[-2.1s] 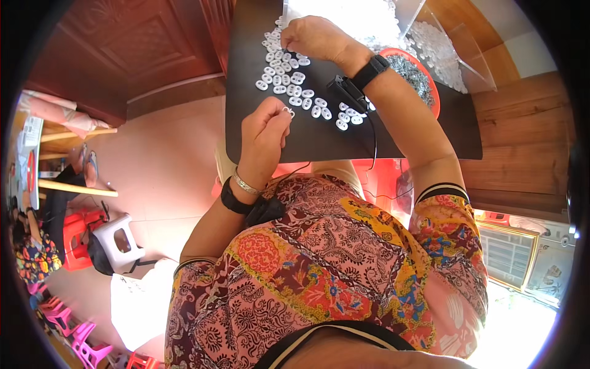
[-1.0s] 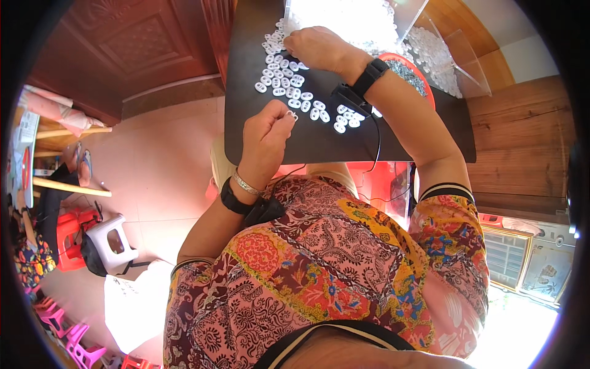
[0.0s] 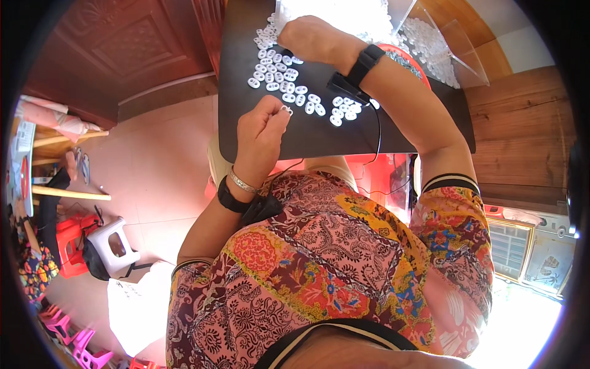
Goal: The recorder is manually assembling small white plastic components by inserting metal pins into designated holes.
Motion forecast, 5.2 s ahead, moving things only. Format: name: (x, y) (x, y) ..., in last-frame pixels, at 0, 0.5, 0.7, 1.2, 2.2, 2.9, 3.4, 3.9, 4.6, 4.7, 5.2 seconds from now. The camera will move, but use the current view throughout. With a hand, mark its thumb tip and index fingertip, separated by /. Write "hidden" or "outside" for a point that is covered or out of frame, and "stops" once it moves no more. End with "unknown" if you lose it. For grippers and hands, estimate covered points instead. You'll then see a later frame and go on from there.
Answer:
small white plastic insert: (287, 110) (281, 108) (288, 106) (324, 99) (319, 107) (292, 103) (286, 103) (287, 103) (298, 89) (304, 88) (311, 98)
white oval two-hole plastic shell: (301, 100) (301, 100) (301, 100) (301, 100) (301, 100) (301, 100) (301, 100) (298, 100) (316, 77) (320, 80) (317, 90)
small metal pin: hidden hidden hidden (337, 91) (319, 103) hidden hidden hidden hidden hidden hidden
left hand: (285, 113)/(283, 121) (279, 110)/(281, 119) (285, 106)/(287, 116) (322, 99)/(322, 106) (318, 107)/(311, 116) (289, 104)/(292, 116) (283, 102)/(286, 115) (284, 102)/(288, 114) (295, 88)/(298, 99) (298, 87)/(301, 97) (308, 97)/(308, 109)
right hand: (293, 43)/(293, 44) (311, 33)/(315, 29) (331, 40)/(326, 38) (347, 83)/(338, 90) (323, 100)/(324, 102) (332, 67)/(327, 63) (306, 100)/(305, 92) (302, 101)/(303, 94) (327, 71)/(316, 67) (331, 76)/(319, 72) (326, 89)/(315, 82)

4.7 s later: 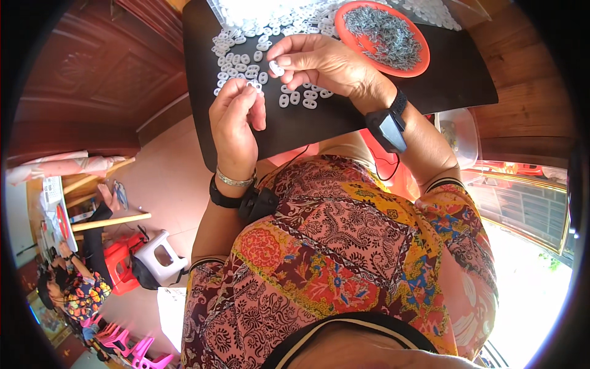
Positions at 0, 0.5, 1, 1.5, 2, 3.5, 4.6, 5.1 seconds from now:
small white plastic insert: (254, 86) (267, 92) (270, 95) (274, 98) (274, 97) (275, 96) (282, 98) (282, 101)
white oval two-hole plastic shell: (277, 68) (274, 81) (276, 83) (279, 88) (277, 86) (279, 84) (282, 97) (282, 101)
left hand: (247, 87)/(256, 95) (263, 92)/(268, 104) (267, 96)/(269, 109) (271, 99)/(272, 109) (270, 99)/(274, 107) (272, 98)/(275, 107) (276, 91)/(283, 103) (271, 95)/(281, 105)
right hand: (282, 61)/(271, 61) (278, 78)/(267, 73) (280, 79)/(271, 74) (281, 87)/(274, 82) (281, 84)/(274, 80) (286, 83)/(275, 76) (288, 112)/(276, 87) (285, 111)/(278, 89)

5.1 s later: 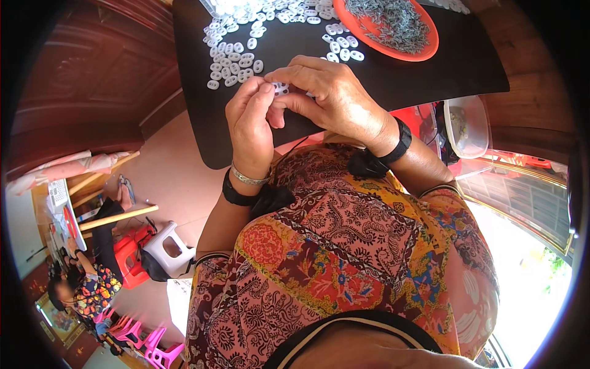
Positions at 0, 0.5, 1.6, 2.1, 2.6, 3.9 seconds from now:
left hand: (266, 84)/(278, 94) (267, 84)/(277, 100) (252, 89)/(267, 104) (250, 90)/(268, 97) (243, 93)/(256, 102) (262, 96)/(266, 105)
right hand: (283, 101)/(273, 77) (280, 100)/(273, 80) (269, 107)/(260, 87) outside (321, 30)/(314, 24) (311, 42)/(313, 36)

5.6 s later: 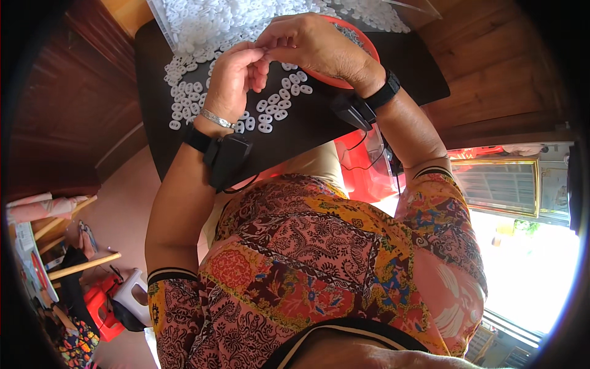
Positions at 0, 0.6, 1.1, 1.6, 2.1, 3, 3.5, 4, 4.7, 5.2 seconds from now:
right hand: (270, 56)/(260, 44) (315, 57)/(313, 55) (317, 54)/(315, 54) (323, 47)/(321, 44) (319, 61)/(316, 59) (320, 57)/(317, 55) (318, 59)/(316, 58) (321, 33)/(317, 29) (254, 34)/(261, 43) (258, 43)/(258, 51)

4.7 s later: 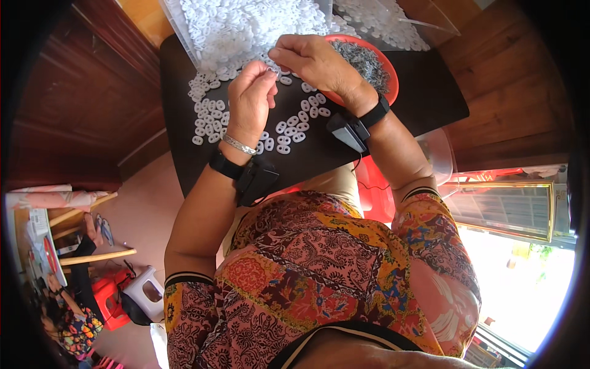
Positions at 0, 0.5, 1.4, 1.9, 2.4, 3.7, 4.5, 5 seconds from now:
small white plastic insert: (274, 73) (276, 74) (279, 78) (280, 82) (273, 77) (237, 63) (247, 64) (250, 66)
left hand: (272, 71)/(275, 79) (275, 74)/(276, 85) (277, 78)/(275, 92) (277, 79)/(279, 90) (270, 77)/(273, 88) (236, 63)/(240, 70) (246, 65)/(250, 72) (247, 68)/(252, 75)
right hand: (274, 55)/(281, 64) (278, 65)/(278, 72) (277, 69)/(287, 78) (276, 72)/(281, 78) (280, 57)/(283, 70) (276, 72)/(271, 66) (292, 77)/(291, 73) (289, 80)/(288, 75)

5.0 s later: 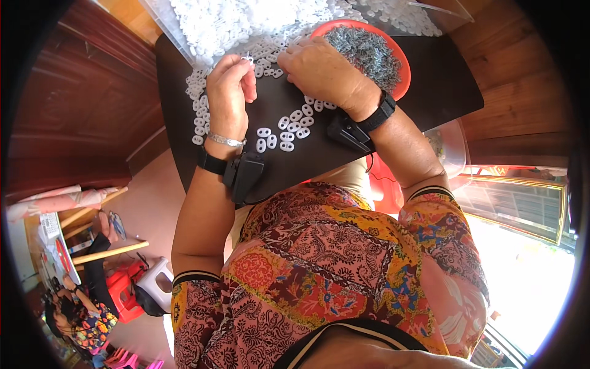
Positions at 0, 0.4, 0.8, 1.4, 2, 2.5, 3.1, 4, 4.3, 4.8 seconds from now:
small white plastic insert: (248, 60) (249, 62) (254, 62) (245, 60) (260, 63) (261, 65) (255, 63) (261, 64) hidden hidden
white oval two-hole plastic shell: hidden hidden (263, 50) (258, 56) (262, 50) (261, 52) (257, 58) (264, 62) (267, 66) (269, 66)
left hand: (246, 62)/(251, 69) (244, 62)/(251, 69) (247, 62)/(258, 67) (237, 61)/(250, 63) (254, 65)/(262, 70) (257, 66)/(262, 73) (252, 65)/(259, 72) unknown
right hand: (292, 71)/(292, 66) (278, 64)/(275, 57) (272, 46)/(265, 41) (268, 56)/(265, 53) (272, 51)/(266, 46) (273, 53)/(269, 48) (263, 74)/(257, 55) (268, 76)/(259, 51) (267, 80)/(259, 57) (270, 78)/(264, 59)

